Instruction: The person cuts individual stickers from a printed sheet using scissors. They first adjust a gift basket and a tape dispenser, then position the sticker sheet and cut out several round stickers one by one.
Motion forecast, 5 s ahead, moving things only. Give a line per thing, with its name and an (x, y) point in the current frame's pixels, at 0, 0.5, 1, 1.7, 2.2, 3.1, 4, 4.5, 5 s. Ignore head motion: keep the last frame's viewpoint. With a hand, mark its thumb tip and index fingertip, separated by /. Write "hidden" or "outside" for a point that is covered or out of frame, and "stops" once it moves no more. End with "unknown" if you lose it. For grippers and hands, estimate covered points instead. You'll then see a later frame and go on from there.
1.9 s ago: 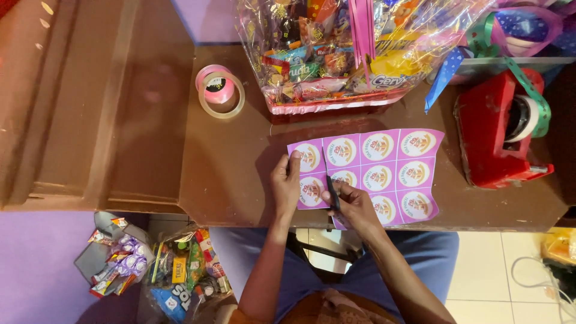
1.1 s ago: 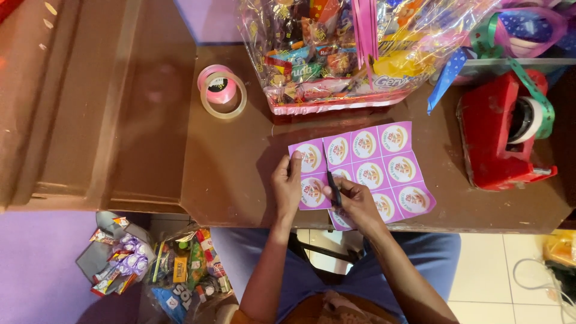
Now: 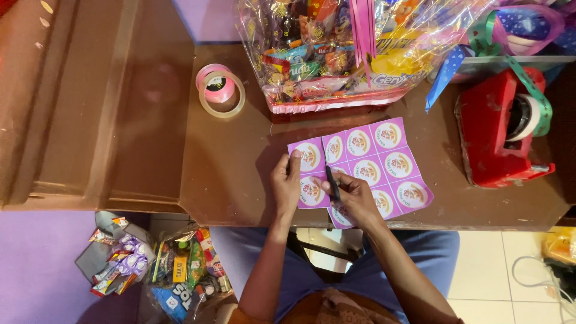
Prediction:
black-handled scissors: (330, 179) (331, 176) (330, 175) (331, 176) (352, 169) (356, 171) (357, 179) stops
large purple sticker sheet: (366, 172) (366, 170) (367, 169) (368, 169) (385, 169) (385, 169) (417, 170) (428, 168) (493, 161)
small purple sticker piece: hidden hidden hidden hidden (308, 174) (323, 175) (315, 171) stops
left hand: (296, 154)/(299, 168) (298, 155)/(299, 171) (299, 155)/(299, 172) (299, 157)/(301, 169) (297, 156)/(299, 169) (316, 162)/(311, 165) (400, 223)/(390, 200) (405, 216)/(404, 213) (449, 216)/(453, 211)
right hand: (321, 186)/(322, 184) (319, 182)/(320, 179) (320, 182)/(321, 180) (319, 185)/(321, 180) (340, 177)/(341, 173) (356, 187)/(361, 171) (464, 199)/(482, 192) (486, 197)/(488, 192) outside/(573, 204)

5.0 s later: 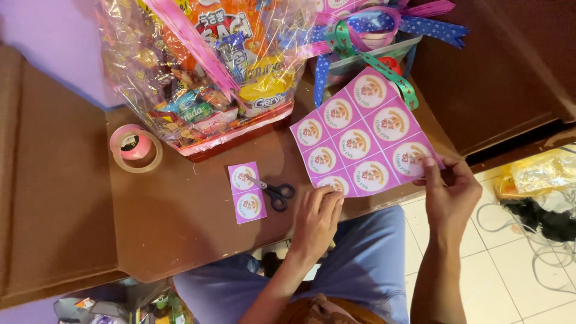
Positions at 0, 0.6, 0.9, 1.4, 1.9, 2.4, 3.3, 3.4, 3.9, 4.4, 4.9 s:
large purple sticker sheet: (356, 143) (406, 109) (413, 88) (392, 24) (368, 24) (371, 31) (358, 40) stops
cellophane-wrapped snack gift basket: (207, 72) (207, 72) (207, 72) (207, 72) (207, 72) (207, 72) (207, 72) (207, 72) (215, 74) (218, 79) (230, 92)
left hand: (340, 199)/(342, 195) (384, 168)/(395, 162) (394, 147)/(406, 140) (373, 76)/(378, 72) (344, 69)/(347, 60) (348, 79)/(349, 55) (263, 155)/(259, 142) (253, 157)/(247, 143) (198, 170)/(171, 161) (196, 173)/(177, 162) (208, 189)/(188, 179)
right hand: (428, 157)/(429, 159) (493, 130)/(492, 132) (486, 115)/(485, 117) (451, 60)/(450, 56) (416, 52)/(419, 47) (420, 62)/(425, 53) (292, 134)/(294, 121) (288, 133)/(293, 115) (280, 128)/(289, 104) (282, 135)/(289, 111) (292, 150)/(301, 128)

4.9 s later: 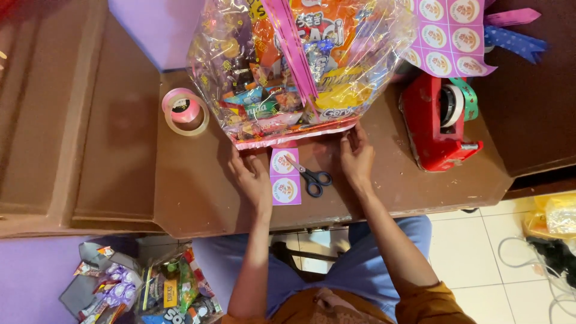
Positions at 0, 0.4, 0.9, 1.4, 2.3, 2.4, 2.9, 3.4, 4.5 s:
black-handled scissors: (308, 176) (308, 176) (308, 176) (313, 177) (322, 198) (321, 198) (324, 200) (322, 205) (319, 214)
small purple sticker piece: (285, 176) (285, 176) (285, 176) (293, 177) (300, 173) (300, 173) (305, 174) (306, 166) (303, 168)
left hand: (253, 160)/(237, 146) (252, 159)/(232, 145) (259, 164)/(239, 152) (280, 176)/(278, 165) (292, 184)/(280, 171) (300, 189)/(285, 173) (292, 179)/(296, 164) (279, 162)/(278, 152) (295, 172)/(296, 173)
right hand: (340, 137)/(353, 117) (341, 136)/(355, 117) (335, 143)/(354, 116) (318, 191)/(320, 173) (325, 205)/(322, 211) (323, 205)/(320, 211) (321, 212)/(321, 206) (322, 219)/(321, 209) (318, 217)/(318, 230)

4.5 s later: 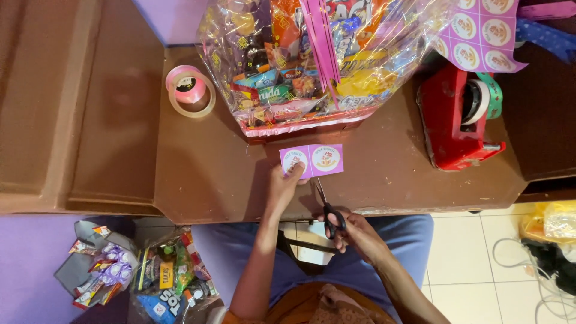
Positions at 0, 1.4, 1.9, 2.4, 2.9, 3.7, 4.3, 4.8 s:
black-handled scissors: (328, 211) (320, 205) (320, 204) (320, 204) (320, 200) (318, 196) (319, 196) (320, 191)
left hand: (304, 164)/(304, 165) (305, 165)/(306, 167) (305, 165)/(307, 168) (304, 167)/(306, 171) (304, 166)/(308, 172) (307, 169)/(310, 176) (300, 162)/(300, 173) (303, 163)/(301, 173)
right hand: (327, 213)/(325, 227) (315, 209)/(312, 211) (314, 210)/(312, 210) (313, 211)/(312, 208) (315, 205)/(312, 208) (312, 202)/(311, 203) (311, 203)/(311, 202) (313, 196)/(312, 199)

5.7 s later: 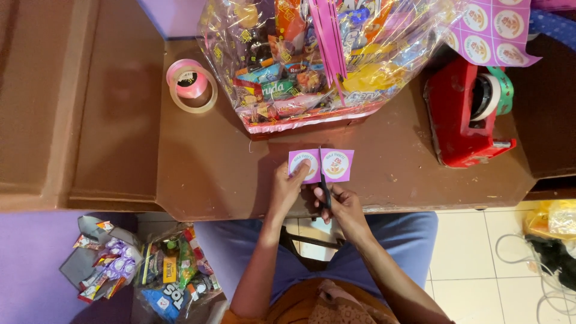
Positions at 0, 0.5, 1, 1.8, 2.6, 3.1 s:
black-handled scissors: (324, 184) (325, 183) (342, 172) (337, 201) (332, 207) (332, 207)
small purple sticker piece: (315, 166) (306, 167) (313, 176) (303, 167) stops
left hand: (310, 159)/(308, 169) (310, 160)/(308, 169) (320, 174)/(316, 177) stops
right hand: (315, 189)/(315, 195) (316, 190)/(317, 195) (325, 184)/(331, 179) (323, 216)/(329, 207) (316, 222)/(322, 214) (316, 222)/(321, 216)

